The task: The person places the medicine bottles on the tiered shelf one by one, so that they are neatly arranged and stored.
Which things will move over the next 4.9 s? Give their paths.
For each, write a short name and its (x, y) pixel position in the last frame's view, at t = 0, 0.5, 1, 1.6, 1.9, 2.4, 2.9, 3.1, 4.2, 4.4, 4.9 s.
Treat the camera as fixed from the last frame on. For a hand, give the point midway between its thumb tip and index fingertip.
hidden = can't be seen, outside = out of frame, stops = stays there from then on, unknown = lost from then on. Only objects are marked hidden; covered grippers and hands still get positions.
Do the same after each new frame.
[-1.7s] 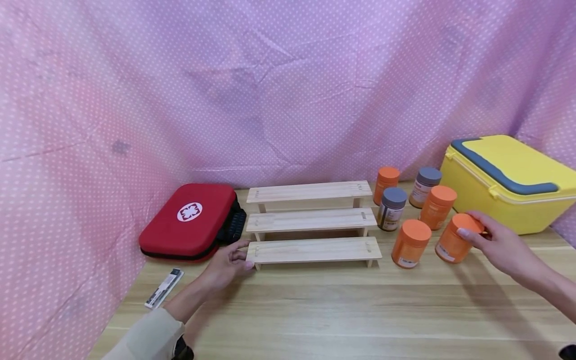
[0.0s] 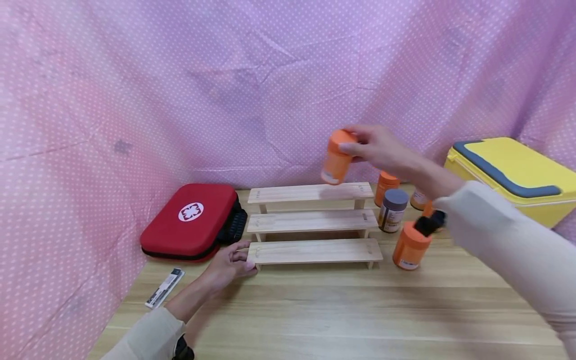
orange medicine bottle: (337, 158) (295, 174) stops
orange medicine bottle: (411, 247) (411, 247) (411, 247) (411, 247) (411, 247) (412, 245) (411, 244) (412, 244) (352, 169) (342, 169) (337, 171)
right hand: (336, 142) (284, 161) (285, 161) (368, 177) (409, 206) (413, 232) (413, 231) (416, 230) (351, 150) (340, 151) (333, 150)

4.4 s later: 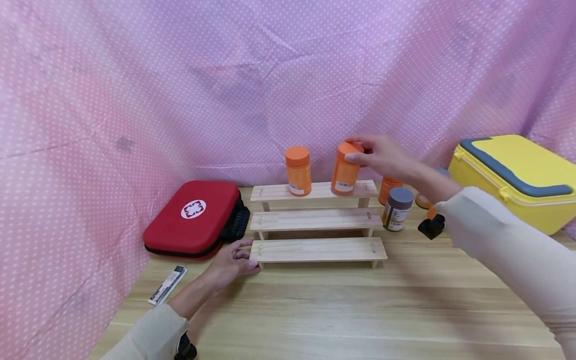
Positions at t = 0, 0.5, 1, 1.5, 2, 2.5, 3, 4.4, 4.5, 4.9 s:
orange medicine bottle: (432, 212) (432, 212) (432, 212) (432, 212) (432, 212) (445, 209) (444, 209) (401, 205) (385, 202) (318, 200)
right hand: (344, 149) (338, 149) (384, 164) (440, 180) (451, 188) (447, 196) (446, 195) (403, 186) (384, 186) (314, 185)

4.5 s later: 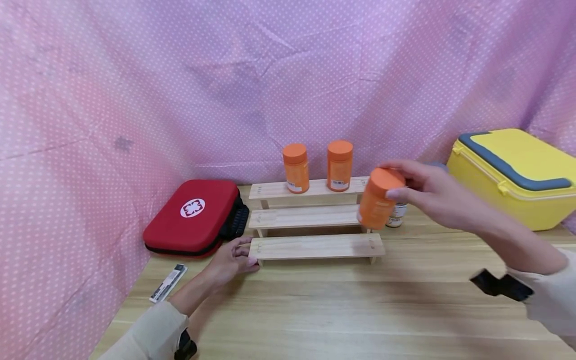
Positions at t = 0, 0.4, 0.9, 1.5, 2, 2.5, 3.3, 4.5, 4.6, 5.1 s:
orange medicine bottle: (380, 199) (315, 198) (298, 203) stops
gray-capped dark medicine bottle: (397, 215) (397, 215) (397, 215) (397, 215) (397, 215) (397, 215) (394, 206) (423, 209) (425, 209) (402, 193)
right hand: (380, 182) (310, 182) (289, 188) (317, 181) (401, 201) (426, 191) (395, 191) (432, 194) (435, 193) (408, 179)

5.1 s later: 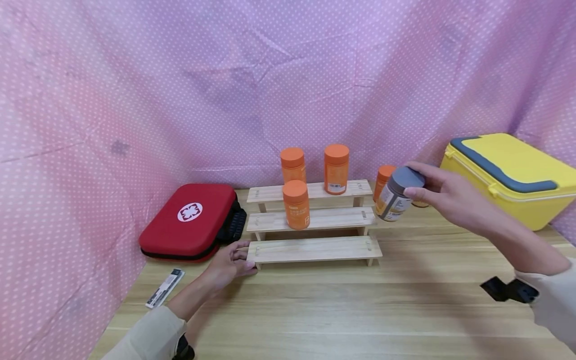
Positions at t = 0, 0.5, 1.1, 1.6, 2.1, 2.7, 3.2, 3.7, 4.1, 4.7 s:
gray-capped dark medicine bottle: (398, 194) (349, 198) (342, 202) stops
gray-capped amber medicine bottle: (421, 203) (421, 203) (421, 203) (421, 203) (421, 203) (421, 203) (424, 186) (424, 185) (425, 185) (425, 196)
right hand: (403, 180) (346, 184) (337, 188) (345, 187) (401, 198) (431, 169) (425, 169) (426, 171) (426, 174) (430, 185)

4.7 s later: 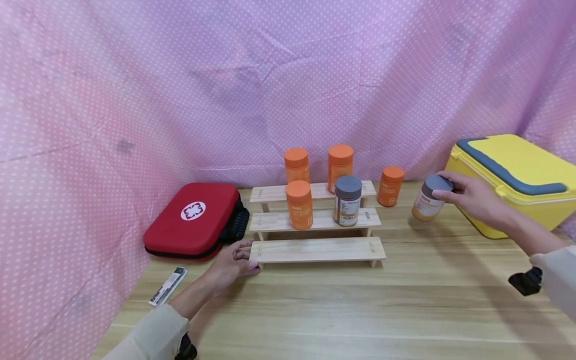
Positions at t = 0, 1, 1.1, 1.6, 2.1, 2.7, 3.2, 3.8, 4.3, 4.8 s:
gray-capped amber medicine bottle: (431, 198) (426, 220) (422, 223) (362, 231) (306, 236) (300, 240) stops
right hand: (435, 186) (434, 206) (429, 208) (361, 215) (298, 225) (290, 230) (290, 229) (319, 232) (386, 227) (408, 179)

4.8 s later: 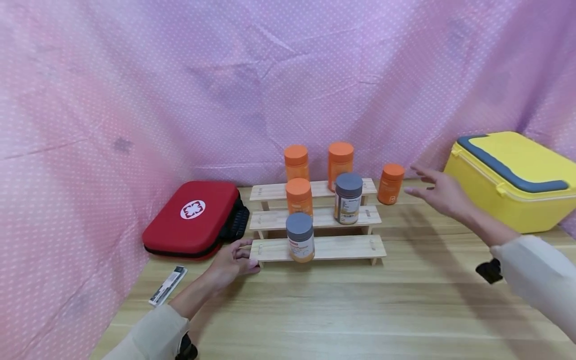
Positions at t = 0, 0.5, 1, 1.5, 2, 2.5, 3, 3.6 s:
orange medicine bottle: (391, 184) (391, 184) (388, 183) (390, 185) (404, 192) (418, 216) (378, 233) (349, 233)
right hand: (408, 177) (396, 164) (388, 171) (389, 171) (410, 181) (426, 202) (380, 218) (347, 221)

